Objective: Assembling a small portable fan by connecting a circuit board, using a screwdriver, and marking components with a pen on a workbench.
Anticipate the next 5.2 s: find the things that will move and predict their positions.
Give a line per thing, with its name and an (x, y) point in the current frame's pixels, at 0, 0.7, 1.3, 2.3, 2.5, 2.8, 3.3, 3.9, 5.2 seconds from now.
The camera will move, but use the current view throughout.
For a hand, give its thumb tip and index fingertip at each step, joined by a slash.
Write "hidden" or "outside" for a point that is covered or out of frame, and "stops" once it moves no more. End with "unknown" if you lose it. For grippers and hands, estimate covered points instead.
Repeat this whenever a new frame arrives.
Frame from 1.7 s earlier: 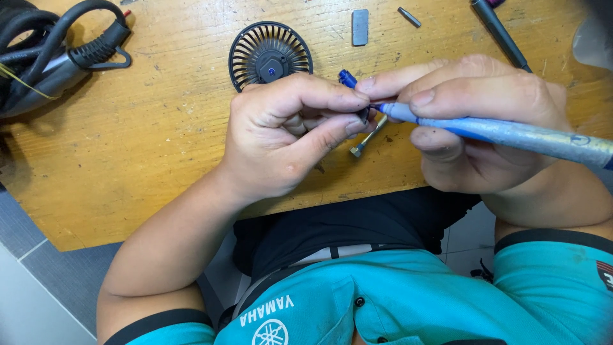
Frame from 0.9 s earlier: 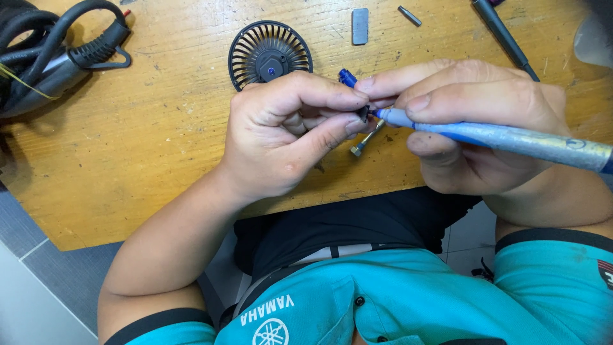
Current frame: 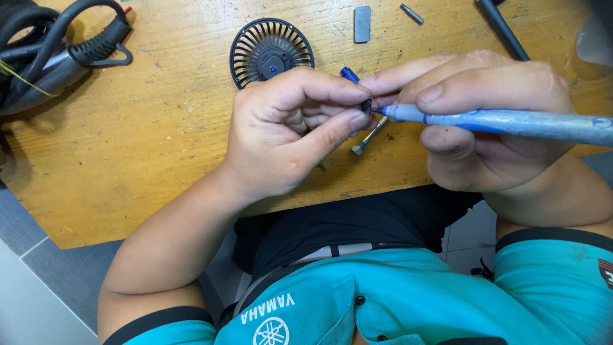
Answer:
blue marker pen: (512, 123) (513, 116) (432, 138) (430, 118) (446, 100) (442, 106) (442, 102) (483, 116) (480, 120)
small purple circuit board with gray tab: (366, 106) (347, 102) (360, 120) (361, 102) (370, 90) (363, 93) (360, 95) (354, 91) (353, 94)
left hand: (359, 123)/(358, 96) (340, 122)/(347, 94) (349, 137)/(367, 106) (350, 120)/(355, 103) (352, 113)/(346, 74) (356, 104)/(343, 84) (356, 104)/(346, 87) (343, 90)/(338, 83) (346, 95)/(340, 84)
right hand: (437, 136)/(431, 101) (460, 119)/(469, 76) (360, 144)/(409, 134) (363, 115)/(399, 115) (377, 99)/(415, 86) (378, 102)/(411, 78) (373, 122)/(409, 85) (421, 113)/(420, 80) (403, 123)/(408, 93)

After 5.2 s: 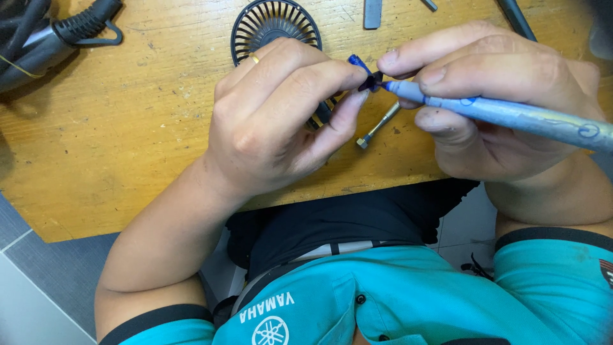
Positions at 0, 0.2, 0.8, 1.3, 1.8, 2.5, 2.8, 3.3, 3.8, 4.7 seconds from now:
blue marker pen: (510, 113) (504, 114) (510, 107) (513, 114) (526, 93) (517, 121) (523, 120) (533, 114) (520, 35) (480, 62)
small purple circuit board with gray tab: (371, 82) (370, 81) (373, 83) (375, 83) (376, 84) (376, 87) (377, 93) (375, 94) (362, 68) (381, 94)
left hand: (362, 83)/(357, 71) (360, 81)/(355, 69) (362, 83)/(361, 71) (365, 85)/(362, 73) (366, 86)/(364, 72) (364, 87)/(362, 73) (365, 97)/(368, 77) (358, 102)/(366, 81) (350, 75)/(346, 76) (370, 112)/(367, 93)
right hand: (424, 116)/(429, 83) (412, 120)/(418, 85) (441, 115)/(434, 80) (426, 123)/(427, 87) (448, 109)/(434, 79) (430, 117)/(433, 86) (435, 121)/(444, 93) (459, 122)/(467, 91) (458, 56)/(463, 22) (398, 85)/(406, 38)

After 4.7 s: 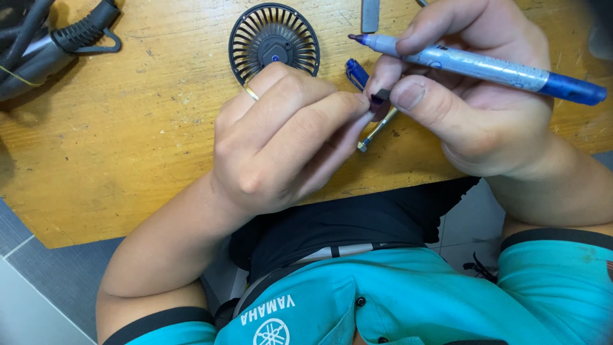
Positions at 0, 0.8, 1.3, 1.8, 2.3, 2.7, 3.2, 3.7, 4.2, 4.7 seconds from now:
blue marker pen: (477, 66) (533, 124) (515, 138) (503, 135) (504, 135) (503, 135) (500, 133) (496, 131) (492, 130) (500, 133)
left hand: (367, 118)/(364, 99) (366, 106)/(373, 79) (369, 106)/(378, 85) (370, 104)/(373, 84) (371, 102)/(374, 84) (370, 105)/(371, 85) (370, 103)/(371, 86) (370, 100)/(368, 83) stops
right hand: (396, 90)/(403, 43) (479, 146)/(464, 91) (435, 152)/(447, 108) (413, 139)/(426, 109) (416, 137)/(430, 112) (419, 139)/(431, 110) (412, 132)/(424, 108) (407, 130)/(423, 108) (404, 130)/(424, 102) (415, 128)/(424, 106)

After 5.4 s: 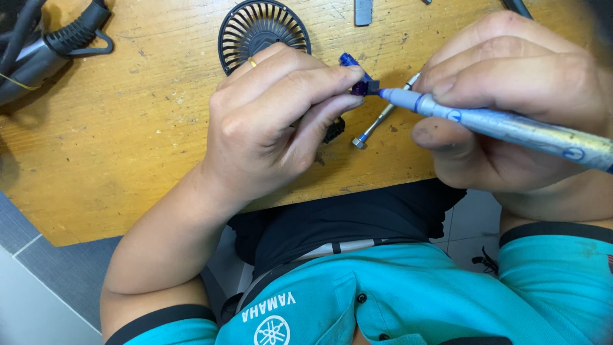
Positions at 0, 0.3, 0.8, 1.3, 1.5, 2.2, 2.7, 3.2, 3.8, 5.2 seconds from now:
blue marker pen: (508, 127) (503, 123) (499, 122) (495, 118) (497, 115) (523, 130) (516, 136) (517, 142) (498, 137) (502, 122)
small purple circuit board with gray tab: (366, 87) (367, 88) (365, 86) (366, 84) (366, 84) (375, 113) (374, 109) (371, 96) (369, 94) (364, 83)
left hand: (358, 93)/(358, 75) (358, 93)/(359, 75) (357, 91)/(356, 74) (360, 91)/(357, 74) (362, 91)/(358, 74) (365, 117)/(367, 99) (366, 115)/(367, 96) (362, 101)/(364, 85) (365, 101)/(364, 82) (359, 90)/(356, 74)
right hand: (411, 125)/(423, 104) (412, 123)/(422, 98) (407, 122)/(418, 95) (401, 121)/(411, 97) (407, 114)/(417, 94) (458, 141)/(476, 107) (437, 135)/(449, 108) (433, 138)/(455, 105) (403, 132)/(425, 103) (413, 116)/(425, 96)

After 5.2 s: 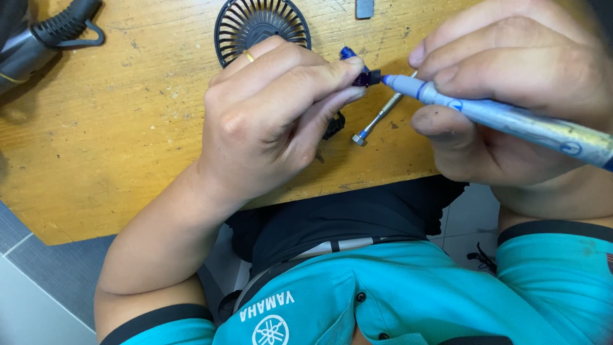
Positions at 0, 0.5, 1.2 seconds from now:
right hand: (418, 111)/(429, 91) (413, 107)/(425, 85) (401, 109)/(419, 73)

